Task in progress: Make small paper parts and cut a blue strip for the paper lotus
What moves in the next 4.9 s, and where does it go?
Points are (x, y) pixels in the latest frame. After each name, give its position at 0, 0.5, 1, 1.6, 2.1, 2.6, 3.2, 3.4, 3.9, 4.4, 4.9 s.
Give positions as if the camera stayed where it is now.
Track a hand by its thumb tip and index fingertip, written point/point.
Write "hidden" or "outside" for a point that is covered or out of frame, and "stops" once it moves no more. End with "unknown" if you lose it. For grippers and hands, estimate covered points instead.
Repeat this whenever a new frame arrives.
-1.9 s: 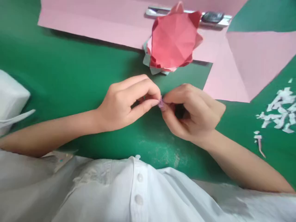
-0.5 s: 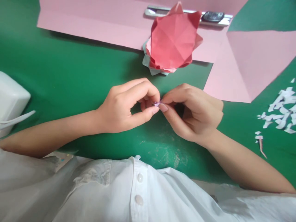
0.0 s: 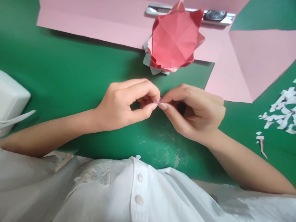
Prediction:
small purple folded paper piece: (157, 103) (162, 103) (160, 105) (157, 110) (157, 111) (162, 102) (161, 106) (162, 103) (161, 100) (161, 100) (160, 104)
left hand: (155, 101)/(154, 107) (158, 102)/(155, 106) (159, 102)/(153, 108) (155, 105)/(153, 112) (155, 105)/(151, 113) (159, 100)/(154, 105) (162, 105)/(157, 109) (161, 103)/(156, 107) (160, 99)/(155, 104) (159, 100)/(155, 104) (160, 102)/(156, 104)
right hand: (160, 102)/(162, 107) (160, 103)/(165, 104) (162, 102)/(162, 109) (167, 104)/(163, 117) (161, 109)/(161, 118) (161, 102)/(165, 107) (166, 102)/(165, 111) (162, 102)/(168, 103) (163, 102)/(165, 107) (163, 100)/(163, 104) (163, 102)/(164, 109)

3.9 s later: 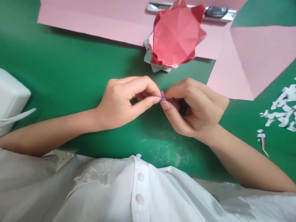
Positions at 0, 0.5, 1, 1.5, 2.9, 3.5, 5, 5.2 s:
small purple folded paper piece: (163, 97) (162, 97) (161, 101) (160, 103) (162, 94) (162, 96) (164, 99) (165, 99)
left hand: (161, 96)/(156, 101) (160, 97)/(156, 101) (161, 99)/(157, 102) (161, 99)/(157, 104) (160, 97)/(155, 99) (161, 97)/(156, 100) (165, 101)/(161, 111) (164, 101)/(163, 104)
right hand: (165, 99)/(167, 104) (165, 97)/(164, 101) (165, 99)/(165, 106) (165, 100)/(166, 107) (159, 102)/(167, 95) (160, 95)/(162, 100) (161, 102)/(166, 103) (166, 99)/(169, 101)

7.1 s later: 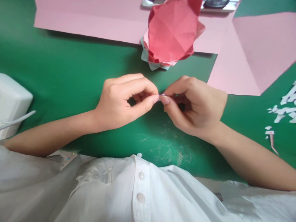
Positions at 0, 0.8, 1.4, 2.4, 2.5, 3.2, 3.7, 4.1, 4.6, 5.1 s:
small purple folded paper piece: (161, 97) (158, 101) (159, 99) (158, 102) (158, 102) (160, 101) (161, 101) (162, 98) (161, 98) (160, 100)
left hand: (157, 94)/(154, 102) (157, 96)/(152, 105) (157, 95)/(154, 101) (157, 94)/(154, 102) (156, 95)/(154, 102) (158, 96)/(157, 103) (162, 96)/(159, 105) (160, 93)/(156, 101) (167, 96)/(157, 102) (168, 95)/(158, 100)

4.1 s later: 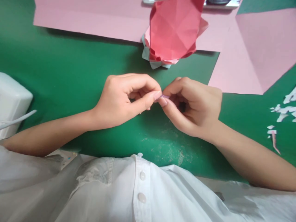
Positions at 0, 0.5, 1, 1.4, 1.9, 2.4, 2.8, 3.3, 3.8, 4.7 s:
small purple folded paper piece: (163, 97) (163, 97) (161, 100) (161, 101) (161, 99) (158, 100) (160, 97) (159, 97) (159, 96) (162, 95)
left hand: (161, 92)/(157, 101) (169, 95)/(158, 101) (169, 94)/(159, 100) (163, 96)/(158, 101) (161, 95)/(158, 100) (159, 98)/(152, 102) (166, 91)/(156, 100) (165, 94)/(154, 99) (166, 92)/(155, 100) (160, 95)/(156, 98)
right hand: (160, 98)/(167, 105) (160, 99)/(166, 104) (162, 98)/(166, 107) (164, 97)/(165, 106) (164, 97)/(163, 105) (159, 100)/(160, 105) (161, 96)/(163, 103) (159, 98)/(163, 103) (162, 96)/(164, 101) (162, 97)/(170, 98)

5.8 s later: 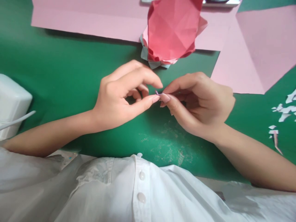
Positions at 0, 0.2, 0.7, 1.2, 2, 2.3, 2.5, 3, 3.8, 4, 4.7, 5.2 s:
left hand: (162, 99)/(158, 90) (160, 96)/(154, 96) (159, 96)/(154, 98) (159, 96)/(156, 97) (160, 99)/(159, 93) (157, 95)/(161, 93) (158, 94)/(161, 94) (160, 91)/(160, 92) (160, 93)/(160, 92) stops
right hand: (160, 97)/(165, 97) (158, 98)/(168, 96) (161, 96)/(164, 99) (160, 98)/(165, 101) (161, 98)/(166, 104) (160, 97)/(166, 102) (162, 96)/(167, 101) (160, 98)/(162, 102) (163, 97)/(158, 103) (164, 97)/(156, 105) (160, 94)/(158, 100) (164, 94)/(157, 98)

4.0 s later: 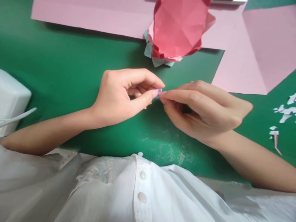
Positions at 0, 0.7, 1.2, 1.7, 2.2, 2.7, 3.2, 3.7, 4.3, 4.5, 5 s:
left hand: (163, 92)/(163, 90) (164, 93)/(163, 91) (162, 92)/(162, 91) (163, 90)/(160, 89) (163, 94)/(162, 86) (168, 94)/(159, 93) (164, 95)/(156, 95) (169, 89)/(157, 93) (166, 93)/(155, 97) (166, 90)/(155, 95) (164, 90)/(157, 96)
right hand: (168, 95)/(159, 104) (163, 92)/(161, 99) (167, 93)/(160, 97) (163, 96)/(169, 93) (164, 94)/(167, 97) (165, 94)/(167, 99) (163, 95)/(166, 101) (162, 95)/(166, 101) (160, 96)/(164, 92) (163, 94)/(165, 94) (166, 91)/(166, 97)

